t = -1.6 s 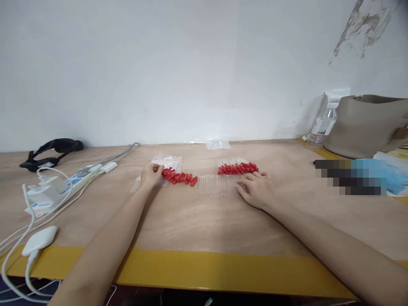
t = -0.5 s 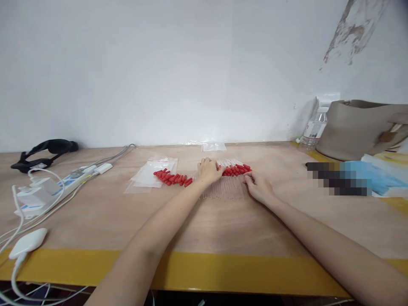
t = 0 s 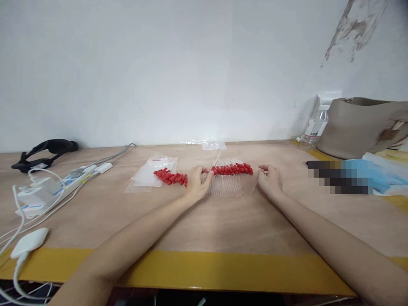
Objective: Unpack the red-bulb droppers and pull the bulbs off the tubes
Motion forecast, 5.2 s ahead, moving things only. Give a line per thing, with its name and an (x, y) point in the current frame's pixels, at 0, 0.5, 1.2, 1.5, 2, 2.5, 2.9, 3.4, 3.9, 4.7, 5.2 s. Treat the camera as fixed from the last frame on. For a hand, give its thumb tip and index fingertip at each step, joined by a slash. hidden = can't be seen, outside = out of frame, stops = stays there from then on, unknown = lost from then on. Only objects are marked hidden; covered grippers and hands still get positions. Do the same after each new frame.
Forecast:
red dropper bulb: (212, 171) (205, 183) (209, 195) (209, 200) (177, 179) (150, 162) (151, 165) (150, 168) hidden hidden hidden
clear dropper tube: (217, 159) (219, 174) (218, 195) (218, 200) (257, 177) (244, 182) (245, 186) (246, 186) hidden hidden hidden
red dropper bulb: (249, 167) (249, 167) (249, 167) (249, 167) (249, 167) (249, 167) (249, 167) (249, 167) (246, 166) (241, 163) (219, 196)
clear dropper tube: hidden hidden hidden hidden hidden hidden hidden hidden hidden (236, 158) (214, 195)
left hand: (211, 172)/(209, 174) (203, 187)/(201, 186) (211, 197)/(213, 193) (211, 199)/(211, 206) (182, 174)/(186, 170) (155, 163)/(153, 160) (154, 165)/(149, 163) (155, 163)/(153, 165) (189, 179)/(190, 179) (194, 185)/(196, 185) (206, 194)/(215, 191)
right hand: (260, 171)/(258, 168) (245, 179)/(245, 172) (223, 195)/(220, 198) (225, 202)/(222, 203) (261, 181)/(264, 187) (244, 180)/(245, 180) (246, 179)/(246, 181) (245, 178)/(247, 181) (246, 165)/(245, 165) (240, 162)/(241, 165) (225, 194)/(222, 195)

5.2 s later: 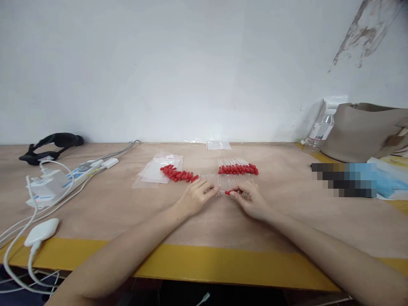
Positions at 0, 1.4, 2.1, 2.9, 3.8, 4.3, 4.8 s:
red dropper bulb: (229, 193) (261, 175) (254, 180) stops
clear dropper tube: (221, 193) (202, 174) (203, 179) hidden hidden hidden hidden
red dropper bulb: hidden (254, 168) (255, 165) (227, 190) (227, 197) (269, 173) (260, 182)
clear dropper tube: hidden hidden hidden (218, 189) (220, 197) (200, 171) (202, 182)
left hand: (213, 192)/(222, 189) (197, 179)/(202, 176) (203, 182)/(202, 177) (216, 192)/(219, 186) (216, 197)/(216, 198) (194, 177)/(199, 175) (207, 186)/(204, 180)
right hand: (232, 192)/(228, 193) (257, 179)/(257, 178) (252, 165)/(253, 168) (232, 192)/(230, 192) (228, 198)/(225, 197) (260, 173)/(260, 176) (258, 174)/(259, 180)

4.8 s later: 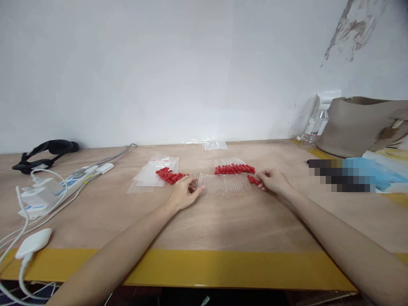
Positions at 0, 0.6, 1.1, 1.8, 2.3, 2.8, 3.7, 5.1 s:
red dropper bulb: hidden (253, 169) (249, 162) (222, 192) (222, 198) (248, 169) (260, 178) hidden
clear dropper tube: hidden hidden (241, 158) (214, 189) (216, 197) (195, 174) (197, 181) hidden
red dropper bulb: hidden hidden hidden hidden hidden hidden (254, 169) (245, 166)
left hand: (203, 188)/(200, 181) (204, 198)/(199, 183) (198, 187)/(198, 181) (211, 193)/(215, 191) (212, 200)/(211, 200) (189, 179)/(193, 180) (200, 187)/(198, 184) (198, 183)/(201, 177)
right hand: (255, 173)/(256, 179) (253, 167)/(254, 169) (252, 161)/(252, 167) (220, 196)/(218, 190) (224, 197)/(223, 197) (249, 173)/(246, 172) (259, 173)/(260, 175) (240, 169)/(240, 168)

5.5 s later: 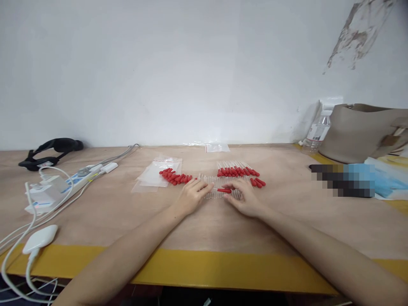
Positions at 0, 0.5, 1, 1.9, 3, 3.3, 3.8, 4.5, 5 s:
red dropper bulb: (224, 190) (223, 199) (230, 195) (265, 180) stops
clear dropper tube: (214, 188) (217, 198) (217, 194) (202, 182) hidden hidden hidden hidden hidden
red dropper bulb: hidden hidden hidden (256, 173) (241, 166) (225, 191) (224, 197) (226, 198) (230, 194)
clear dropper tube: hidden hidden hidden hidden (231, 162) (215, 189) (218, 196) (220, 198) (222, 194)
left hand: (209, 190)/(215, 186) (215, 199)/(214, 199) (208, 194)/(207, 195) (208, 188)/(208, 182) (200, 181)/(204, 174) (212, 192)/(217, 186) (216, 198)/(215, 196) (217, 200)/(215, 202) (215, 196)/(214, 199)
right hand: (225, 195)/(223, 189) (223, 199)/(225, 199) (232, 194)/(232, 195) (260, 176)/(261, 180) (243, 168)/(244, 168) (231, 193)/(231, 193) (224, 198)/(223, 198) (230, 199)/(225, 197) (235, 195)/(228, 193)

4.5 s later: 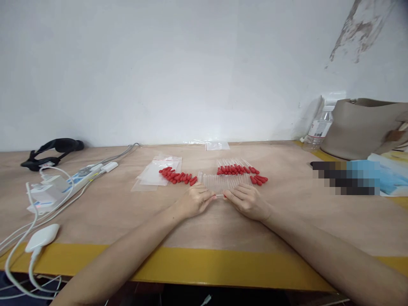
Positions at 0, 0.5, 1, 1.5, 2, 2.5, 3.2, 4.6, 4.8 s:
red dropper bulb: (226, 196) (230, 193) (269, 166) (265, 175) hidden hidden hidden hidden hidden
clear dropper tube: (219, 196) (221, 193) (199, 169) (201, 182) hidden hidden hidden hidden hidden
red dropper bulb: (255, 170) (255, 170) (255, 170) (255, 170) (255, 170) (246, 177) (227, 192) (262, 169) (258, 172)
clear dropper tube: hidden hidden hidden hidden hidden hidden (218, 191) (202, 175) (206, 181)
left hand: (216, 198)/(214, 200) (214, 195)/(213, 198) (195, 175)/(200, 171) (205, 184)/(207, 180) (206, 190)/(206, 178) (204, 187)/(205, 180) (214, 192)/(218, 188) (201, 178)/(207, 175) (207, 186)/(210, 183)
right hand: (230, 197)/(224, 196) (234, 193)/(227, 192) (267, 168)/(266, 166) (262, 174)/(262, 177) (255, 169)/(261, 173) unknown

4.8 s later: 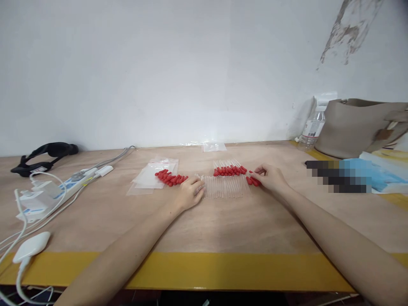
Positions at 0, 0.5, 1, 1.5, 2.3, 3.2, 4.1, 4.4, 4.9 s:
red dropper bulb: (244, 170) (245, 166) (245, 162) (222, 191) (238, 176) (260, 175) hidden hidden hidden
clear dropper tube: hidden hidden (238, 155) (215, 190) (203, 178) (200, 186) hidden hidden hidden
red-bulb dropper: hidden hidden hidden hidden hidden (240, 169) (234, 165) (228, 173) (220, 194)
left hand: (203, 188)/(206, 185) (200, 184)/(201, 178) (198, 184)/(197, 174) (210, 191)/(216, 187) (198, 183)/(201, 181) (210, 195)/(207, 182) (204, 194)/(207, 181) (203, 187)/(206, 174) (214, 195)/(217, 191)

